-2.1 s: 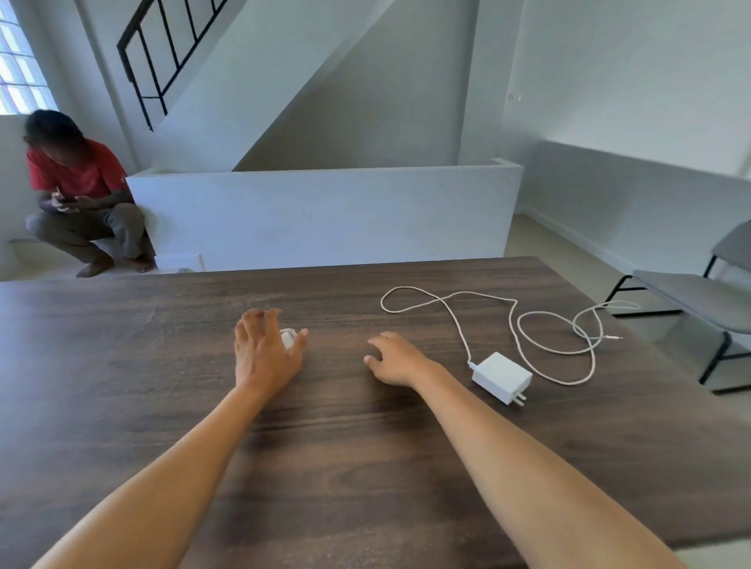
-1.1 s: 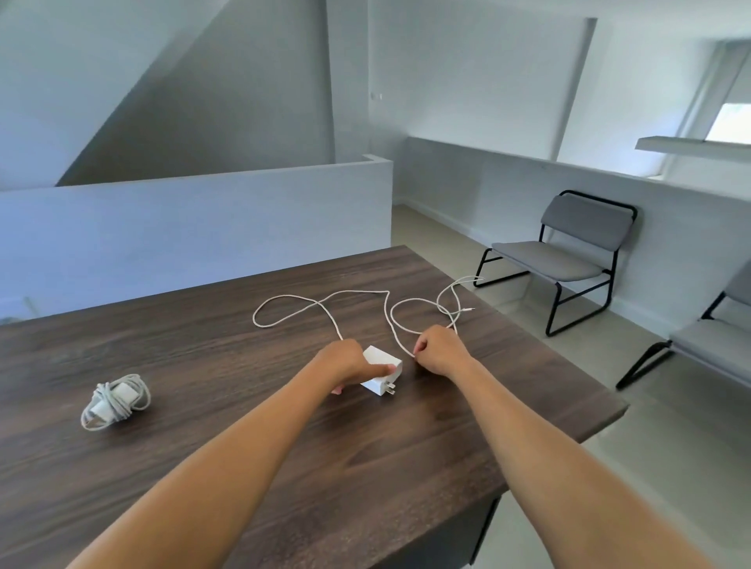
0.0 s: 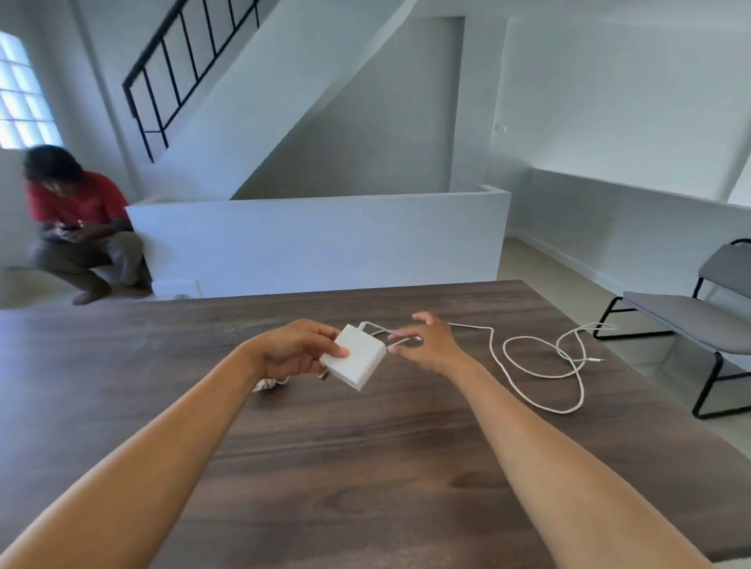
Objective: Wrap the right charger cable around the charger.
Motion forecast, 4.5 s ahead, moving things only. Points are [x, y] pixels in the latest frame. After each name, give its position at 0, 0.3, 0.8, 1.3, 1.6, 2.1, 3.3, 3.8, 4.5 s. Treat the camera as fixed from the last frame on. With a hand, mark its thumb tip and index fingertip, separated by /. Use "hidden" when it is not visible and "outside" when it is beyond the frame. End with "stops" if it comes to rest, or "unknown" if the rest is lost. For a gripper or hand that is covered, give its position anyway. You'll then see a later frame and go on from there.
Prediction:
large white charger with cable: [353, 357] [308, 342] [306, 286] [338, 339] [322, 339] [325, 284] [313, 295] [327, 318] [313, 298]
left hand: [346, 358]/[360, 350] [304, 347]/[305, 334] [305, 285]/[299, 289] [336, 324]/[346, 328] [324, 328]/[324, 325] [319, 279]/[315, 290] [303, 288]/[298, 306] [319, 301]/[328, 315] [304, 289]/[299, 306]
right hand: [392, 349]/[391, 336] [373, 329]/[371, 342] [369, 335]/[360, 353] [363, 314]/[383, 332] [376, 296]/[391, 310] [346, 330]/[338, 346] [341, 350]/[343, 372] [362, 320]/[380, 341] [345, 333]/[360, 357]

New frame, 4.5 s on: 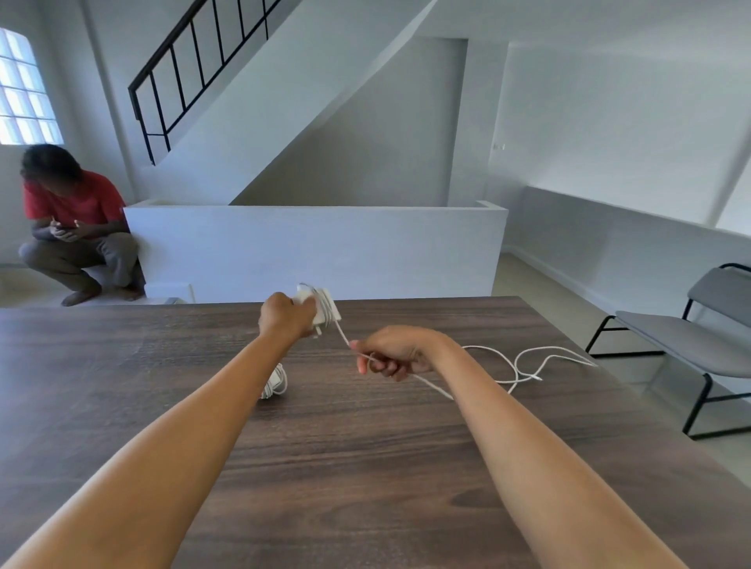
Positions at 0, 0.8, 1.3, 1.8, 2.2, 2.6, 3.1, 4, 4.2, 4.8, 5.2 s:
large white charger with cable: [318, 307] [326, 368] [344, 287] [342, 293] [339, 339] [338, 293] [340, 273] [317, 288] [320, 268] [341, 358] [330, 302]
left hand: [310, 299]/[304, 315] [332, 352]/[323, 359] [334, 278]/[333, 295] [334, 277]/[344, 291] [343, 321]/[324, 333] [332, 279]/[315, 291] [330, 258]/[341, 272] [312, 275]/[303, 295] [308, 260]/[311, 270] [348, 340]/[339, 356] [327, 282]/[314, 308]
right hand: [349, 345]/[364, 369] [380, 317]/[413, 321] [364, 320]/[378, 343] [374, 324]/[398, 349] [390, 310]/[407, 331] [372, 321]/[375, 341] [385, 335]/[388, 359] [379, 307]/[384, 323] [363, 328]/[370, 347] [389, 312]/[405, 326] [387, 309]/[394, 327]

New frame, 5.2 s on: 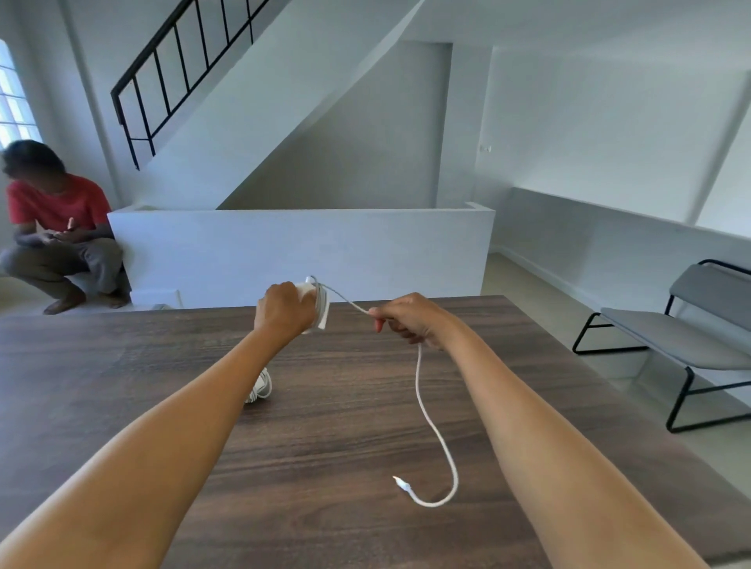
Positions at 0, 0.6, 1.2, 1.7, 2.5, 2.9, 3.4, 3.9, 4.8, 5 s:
large white charger with cable: [313, 305] [340, 272] [319, 338] [306, 271] [347, 344] [345, 331] [349, 324] [358, 331] [354, 322] [352, 321]
left hand: [310, 285]/[297, 311] [331, 255]/[343, 270] [329, 318]/[302, 325] [291, 255]/[294, 277] [365, 325]/[350, 343] [359, 316]/[342, 317] [356, 302]/[332, 323] [362, 320]/[353, 335] [352, 316]/[354, 318] [352, 314]/[352, 319]
right hand: [370, 311]/[376, 328] [359, 329]/[362, 349] [391, 307]/[401, 324] [353, 334]/[353, 352] [388, 301]/[395, 311] [397, 296]/[404, 298] [395, 283]/[409, 287] [409, 278]/[420, 287] [381, 312]/[382, 309] [381, 312]/[381, 308]

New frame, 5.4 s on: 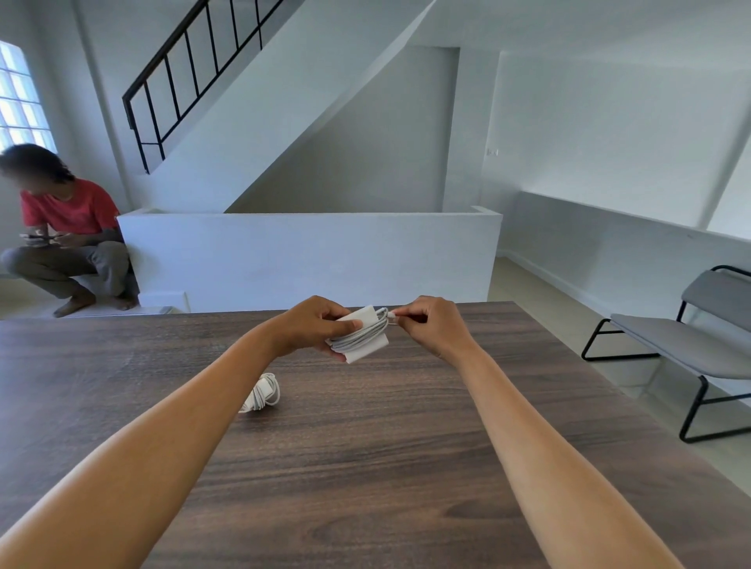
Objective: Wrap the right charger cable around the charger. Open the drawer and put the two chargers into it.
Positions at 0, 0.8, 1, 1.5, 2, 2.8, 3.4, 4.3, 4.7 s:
large white charger with cable: [359, 334] [349, 338] [347, 340] [340, 365] [344, 402] stops
left hand: [360, 324]/[364, 333] [352, 332]/[343, 338] [352, 334]/[343, 340] [344, 355]/[328, 368] [343, 388]/[330, 407] [218, 384]/[199, 383] outside outside outside
right hand: [393, 316]/[390, 310] [371, 324]/[368, 315] [370, 323]/[372, 317] [389, 321]/[387, 320] [394, 407]/[404, 386] [307, 339]/[313, 337] outside outside outside

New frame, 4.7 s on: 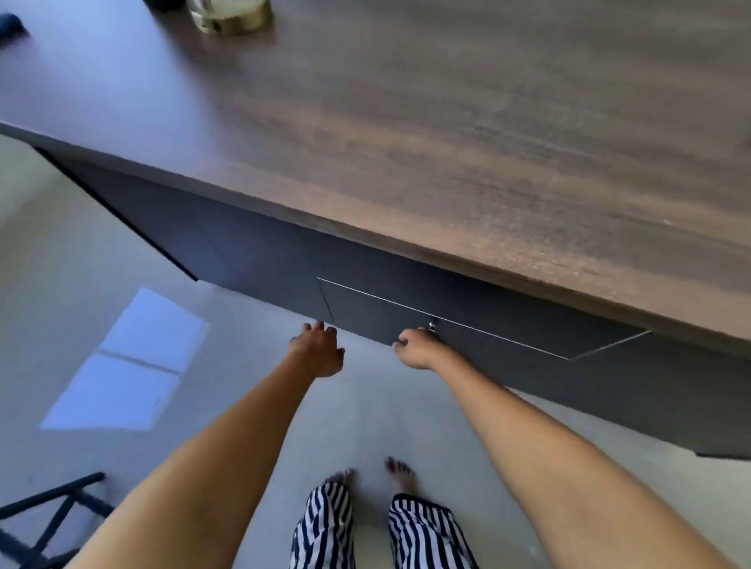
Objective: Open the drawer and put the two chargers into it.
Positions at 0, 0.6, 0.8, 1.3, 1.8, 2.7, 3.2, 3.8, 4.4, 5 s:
black drawer with white interior: [432, 337] [432, 337] [432, 337] [431, 337] [431, 343] [423, 364] [412, 398] [420, 406] stops
left hand: [341, 345]/[329, 332] [379, 316]/[386, 282] [381, 310]/[388, 282] [387, 290]/[382, 267] [386, 292]/[382, 268] [389, 360]/[395, 331] [380, 394]/[383, 366] [474, 420]/[482, 377] [744, 397]/outside outside
right hand: [397, 341]/[406, 350] [444, 357]/[439, 358] [446, 349]/[440, 349] [434, 327]/[430, 330] [430, 339]/[428, 342] [416, 367]/[443, 347] [413, 401]/[433, 382] [501, 423]/[536, 407] outside outside

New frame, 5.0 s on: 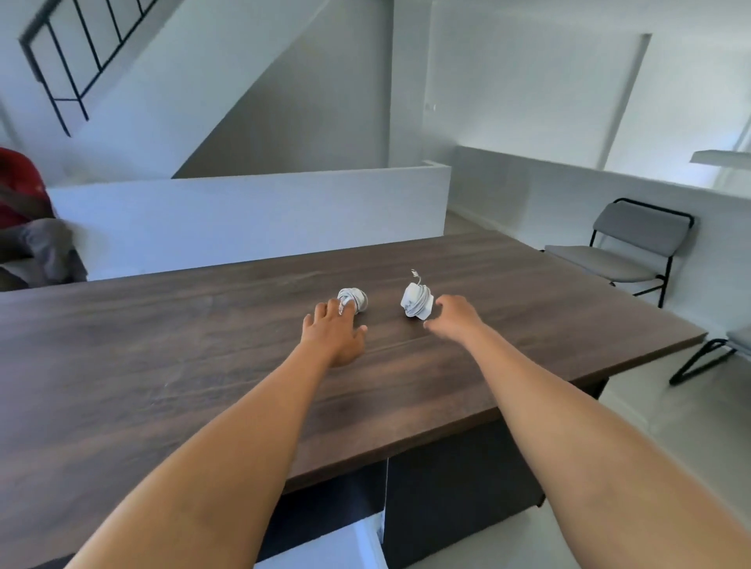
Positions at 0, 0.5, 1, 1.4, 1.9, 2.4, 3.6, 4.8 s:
large white charger with cable: [417, 300] [415, 299] [403, 301] [354, 355] [323, 526] outside [325, 568] outside
small white charger with coiled cable: [352, 300] [358, 299] [341, 299] [268, 353] outside outside outside outside
left hand: [364, 325]/[350, 298] [374, 303]/[348, 279] [346, 302]/[328, 290] [274, 360]/[244, 349] outside outside outside outside
right hand: [428, 321]/[436, 310] [421, 319]/[427, 306] [411, 322]/[409, 303] [369, 381]/[362, 353] [350, 565]/[334, 510] outside outside/[335, 538] outside/[362, 568]

